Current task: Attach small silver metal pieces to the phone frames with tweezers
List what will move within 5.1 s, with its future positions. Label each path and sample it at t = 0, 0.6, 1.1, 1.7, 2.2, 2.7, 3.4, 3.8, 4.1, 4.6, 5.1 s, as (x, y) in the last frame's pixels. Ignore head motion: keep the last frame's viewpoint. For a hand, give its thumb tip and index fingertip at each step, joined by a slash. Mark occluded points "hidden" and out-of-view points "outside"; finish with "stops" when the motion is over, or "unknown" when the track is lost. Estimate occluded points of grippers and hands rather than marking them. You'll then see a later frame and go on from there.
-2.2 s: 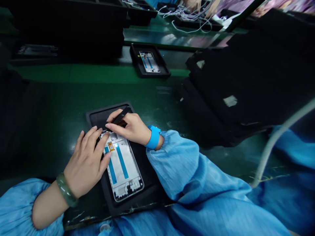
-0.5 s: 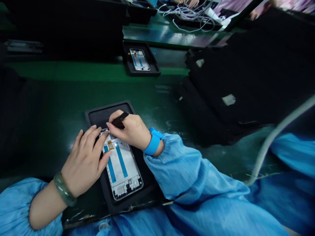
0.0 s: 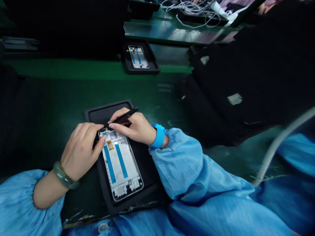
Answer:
black tweezers: (124, 117) (124, 120) (124, 118) (124, 119) (124, 119) (123, 121) (129, 114) (131, 114) (129, 116) (131, 112) (123, 115)
left hand: (104, 138)/(103, 129) (103, 130)/(102, 130) (104, 131)/(102, 130) (105, 139)/(103, 128) (105, 139)/(103, 129) (104, 139)/(103, 130) (105, 139)/(104, 128) (103, 137)/(104, 136) (100, 135)/(101, 134) (101, 140)/(101, 131) (103, 149)/(102, 140)
right hand: (111, 126)/(110, 122) (111, 127)/(110, 123) (111, 126)/(111, 122) (112, 125)/(111, 124) (111, 126)/(110, 123) (110, 129)/(110, 126) (114, 123)/(118, 119) (114, 120)/(117, 115) (111, 124)/(114, 116) (113, 119)/(118, 116) (110, 122)/(115, 119)

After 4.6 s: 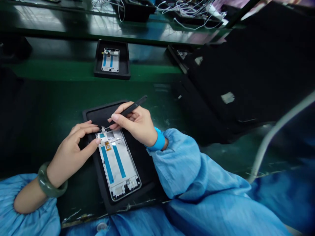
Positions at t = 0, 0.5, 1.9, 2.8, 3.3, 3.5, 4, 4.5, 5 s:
black tweezers: (127, 111) (120, 115) (119, 117) (117, 119) (115, 127) (119, 121) (121, 115) (117, 121) (114, 123)
left hand: (99, 139)/(99, 130) (101, 148)/(100, 139) (98, 148)/(106, 136) (99, 147)/(106, 135) (100, 141)/(103, 130) (99, 141)/(103, 130) (99, 145)/(106, 133) stops
right hand: (110, 118)/(115, 116) (107, 121)/(112, 119) (106, 124)/(108, 119) (105, 125)/(106, 124) (103, 131)/(100, 128) (106, 124)/(106, 122) (108, 121)/(110, 115) (107, 126)/(105, 123) (106, 126)/(104, 125)

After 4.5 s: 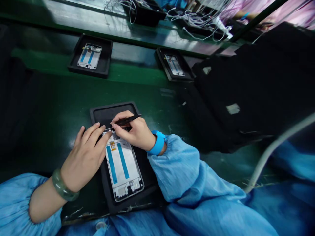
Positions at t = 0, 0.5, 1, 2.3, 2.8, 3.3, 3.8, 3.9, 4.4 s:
black tweezers: (125, 121) (122, 124) (123, 122) (122, 118) (125, 117) (147, 105) (132, 91) (146, 74) (174, 54)
black tray with phone frame: (124, 157) (124, 157) (124, 157) (124, 157) (124, 157) (124, 157) (125, 137) (116, 106) (112, 48)
black tray with phone frame: (91, 56) (91, 56) (91, 56) (91, 56) (91, 56) (91, 56) (91, 56) (62, 48) (65, 41)
black tray with phone frame: (175, 65) (175, 65) (175, 65) (175, 65) (175, 65) (175, 65) (175, 65) (175, 65) (161, 54)
left hand: (103, 146)/(112, 132) (104, 146)/(112, 132) (104, 146)/(111, 133) (103, 146)/(111, 132) (104, 146)/(112, 132) (103, 147)/(112, 134) (80, 83)/(77, 70) (73, 73)/(74, 68) (79, 61)/(77, 60)
right hand: (114, 126)/(113, 123) (113, 126)/(111, 124) (113, 125)/(112, 124) (112, 123)/(111, 122) (113, 123)/(112, 122) (128, 108)/(124, 107) (137, 92)/(134, 90) (146, 78)/(146, 77) (163, 55)/(159, 69)

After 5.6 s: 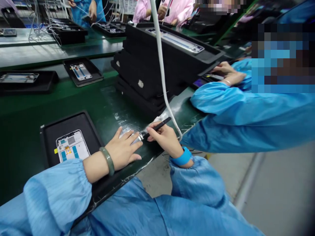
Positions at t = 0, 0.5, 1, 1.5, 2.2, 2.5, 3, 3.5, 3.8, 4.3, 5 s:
black tweezers: (157, 127) (150, 115) (98, 120) (85, 116) (79, 124) (79, 126) (77, 115) (75, 122) (74, 123) (69, 130) (72, 124)
small silver metal piece: (141, 137) (131, 129) (76, 136) (64, 132) (64, 137) (65, 138) (64, 138) (63, 138) (63, 138) (60, 140) (60, 140)
left hand: (140, 157)/(142, 143) (134, 145)/(134, 136) (78, 139)/(78, 146) (70, 156)/(66, 140) (71, 161)/(68, 147) (69, 160)/(69, 142) (70, 157)/(70, 142) stops
right hand: (146, 128)/(149, 128) (138, 114)/(139, 113) (79, 127)/(82, 120) (69, 121)/(74, 119) (65, 131)/(68, 130) (66, 132)/(68, 131) (62, 123)/(66, 119) (66, 131)/(63, 124) (66, 131)/(61, 126) (63, 133)/(57, 131) (63, 131)/(60, 128)

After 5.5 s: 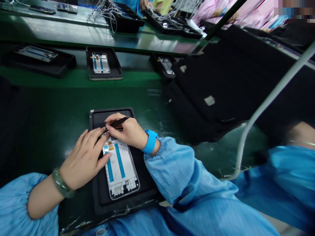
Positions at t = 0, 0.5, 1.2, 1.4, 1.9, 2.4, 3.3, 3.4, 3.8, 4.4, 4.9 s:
black tweezers: (118, 123) (121, 119) (126, 118) (127, 116) (127, 115) (120, 123) (123, 115) (124, 112) (145, 76) (178, 96) (202, 137)
black tray with phone frame: (123, 161) (123, 161) (123, 161) (123, 161) (123, 161) (123, 161) (123, 161) (127, 164) (118, 84) (121, 71) (121, 71)
black tray with phone frame: (104, 64) (104, 64) (104, 64) (104, 64) (104, 64) (104, 64) (85, 60) (84, 60) (70, 54) (82, 96) (122, 163)
left hand: (110, 153)/(110, 134) (110, 153)/(109, 135) (105, 117)/(103, 106) (101, 88)/(102, 80) (107, 140)/(105, 130) (107, 140)/(106, 130) (87, 84)/(86, 78) (86, 82)/(85, 77) (77, 68)/(72, 65) (85, 124)/(80, 123) (134, 175)/(126, 163)
right hand: (109, 126)/(106, 122) (111, 124)/(110, 120) (129, 114)/(120, 108) (129, 115)/(122, 108) (115, 120)/(115, 117) (111, 126)/(109, 123) (128, 115)/(123, 109) (129, 113)/(125, 110) (145, 82)/(146, 86) (165, 99)/(159, 106) (201, 129)/(187, 133)

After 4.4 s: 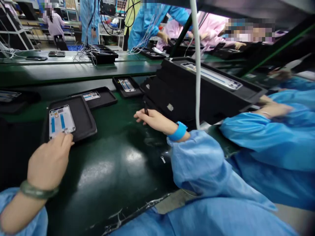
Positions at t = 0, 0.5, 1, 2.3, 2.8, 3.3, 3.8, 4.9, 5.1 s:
black tweezers: (146, 109) (170, 137) (189, 151) (122, 129) (103, 130) (99, 133) (99, 134) stops
black tray with phone frame: (69, 121) (107, 173) stops
small silver metal piece: (163, 159) (163, 159) (163, 159) (102, 142) (89, 143) (87, 146) stops
left hand: (73, 143)/(70, 143) (118, 181)/(112, 173) (101, 116)/(95, 112) (105, 144)/(102, 148) (85, 166)/(85, 152) (86, 167)/(86, 155) (86, 165)/(90, 151) stops
right hand: (136, 112)/(135, 118) (165, 131)/(160, 137) (175, 149)/(174, 149) (106, 137)/(108, 130) (90, 135)/(95, 133) (88, 140)/(92, 139) (88, 142)/(92, 140) (89, 142)/(91, 140) (89, 144)/(91, 142)

